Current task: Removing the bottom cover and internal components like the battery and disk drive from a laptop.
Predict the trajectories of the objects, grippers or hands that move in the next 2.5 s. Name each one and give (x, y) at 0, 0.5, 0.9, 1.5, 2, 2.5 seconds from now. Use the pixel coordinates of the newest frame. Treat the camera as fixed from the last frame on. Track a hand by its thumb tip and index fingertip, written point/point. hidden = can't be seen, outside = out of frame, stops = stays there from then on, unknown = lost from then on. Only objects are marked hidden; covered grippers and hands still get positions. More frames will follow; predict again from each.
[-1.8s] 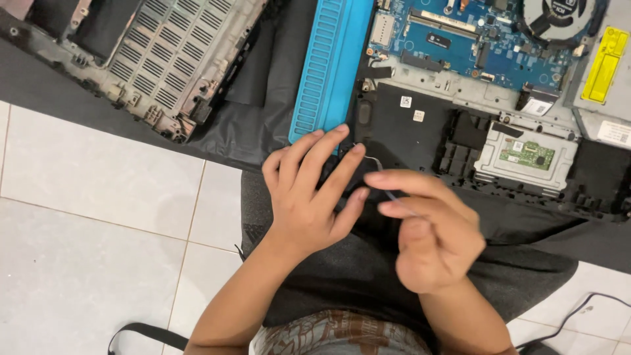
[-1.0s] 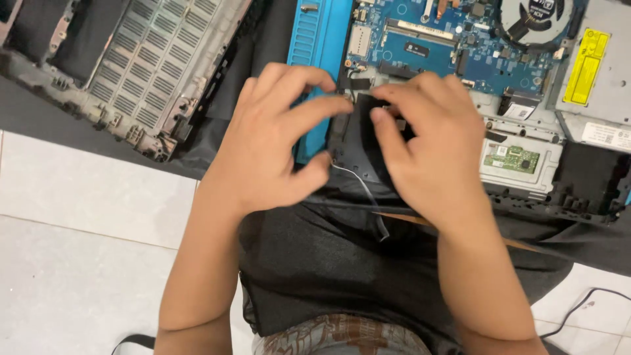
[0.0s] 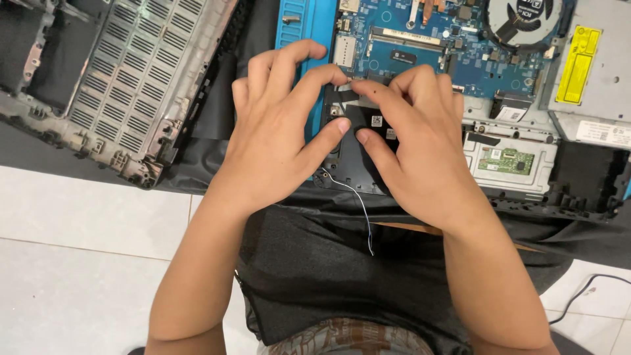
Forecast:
small black speaker with white wire: (336, 138) (336, 138) (336, 138) (319, 150) (388, 328) (382, 204)
left hand: (342, 128)/(339, 80) (347, 136)/(336, 94) (332, 139)/(328, 96) (335, 163)/(321, 129) (384, 354)/(386, 338) (418, 209)/(431, 181)
right hand: (361, 139)/(355, 88) (365, 145)/(351, 97) (378, 169)/(394, 127) (345, 256)/(342, 239) outside (372, 285)/(389, 274)

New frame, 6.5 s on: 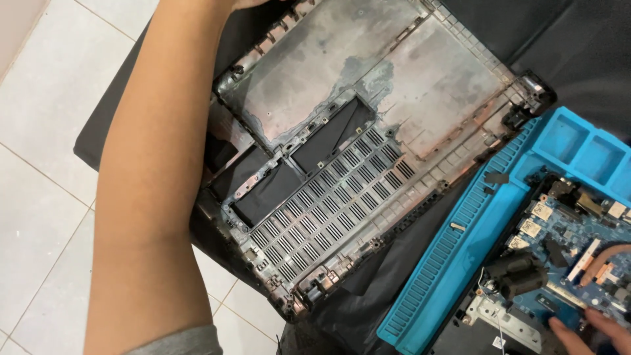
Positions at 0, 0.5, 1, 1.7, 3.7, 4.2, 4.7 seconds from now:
black laptop bottom cover: hidden hidden hidden (331, 263) (354, 222) (363, 220) (356, 227)

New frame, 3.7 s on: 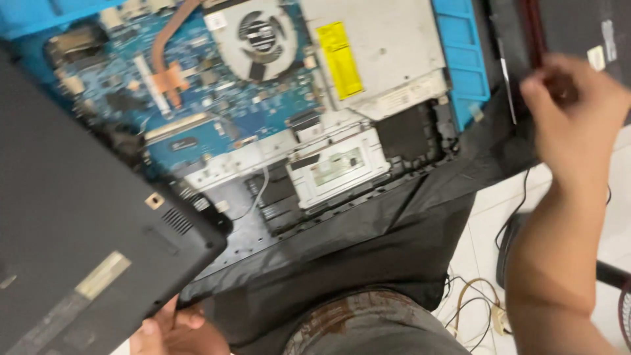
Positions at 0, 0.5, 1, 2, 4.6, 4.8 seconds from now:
black laptop bottom cover: (69, 222) (53, 222) (17, 240) (23, 266) (13, 249) (12, 254)
long black-handled screwdriver: (503, 64) hidden hidden hidden (173, 330) outside
left hand: (145, 325)/(146, 289) (158, 307)/(168, 290) (169, 290)/(162, 276) (171, 297)/(170, 283) (165, 288)/(181, 276) (163, 292)/(178, 279)

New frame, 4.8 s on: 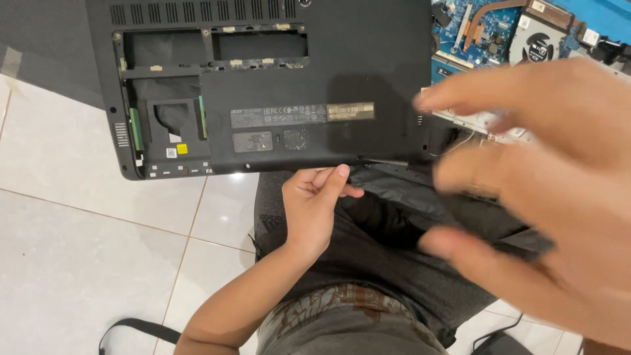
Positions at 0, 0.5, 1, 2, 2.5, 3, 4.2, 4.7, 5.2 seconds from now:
black laptop bottom cover: (266, 74) (263, 73) (263, 73) (316, 92) stops
long black-handled screwdriver: (424, 168) (433, 156) (450, 167) (520, 197) (517, 223) (593, 226) hidden hidden hidden
tiny screw: hidden hidden hidden (384, 201) (421, 223) hidden hidden hidden hidden
left hand: (344, 168)/(349, 169) (341, 168)/(344, 172) (344, 169)/(347, 165) (363, 227)/(351, 196) (415, 223)/(417, 214) (492, 85)/(492, 74) outside (435, 150)/(439, 134) (414, 194)/(407, 189)
right hand: (467, 198)/(472, 192) (443, 212)/(469, 151) (447, 175)/(463, 141) (608, 206)/outside (575, 227)/(599, 230) (619, 249)/(614, 249) unknown

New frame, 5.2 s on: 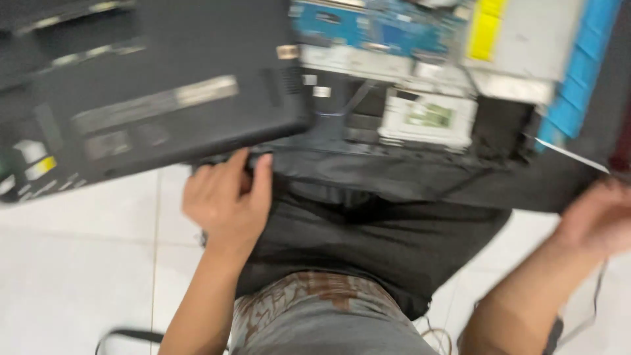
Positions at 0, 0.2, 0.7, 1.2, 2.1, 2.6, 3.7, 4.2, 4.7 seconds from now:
long black-handled screwdriver: hidden (596, 189) (578, 187) (569, 196) (556, 204) (556, 202) (566, 202) (563, 205) (558, 213)
left hand: (266, 156)/(249, 152) (273, 147)/(263, 146) (427, 185)/(435, 178) (487, 171)/(493, 157) (434, 183)/(440, 173) (434, 180)/(439, 173) (430, 176)/(439, 170) (425, 176)/(443, 166) (455, 186)/(459, 173)

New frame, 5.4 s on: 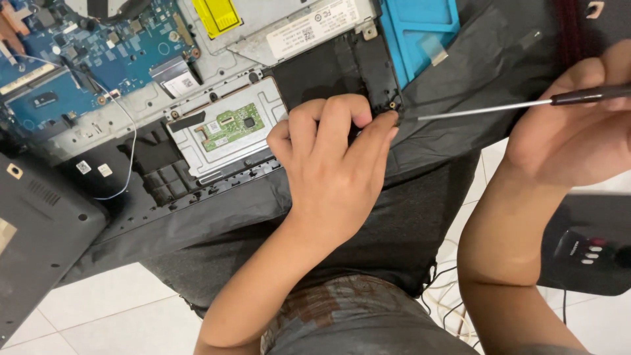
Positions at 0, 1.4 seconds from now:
long black-handled screwdriver: (542, 103) (535, 123)

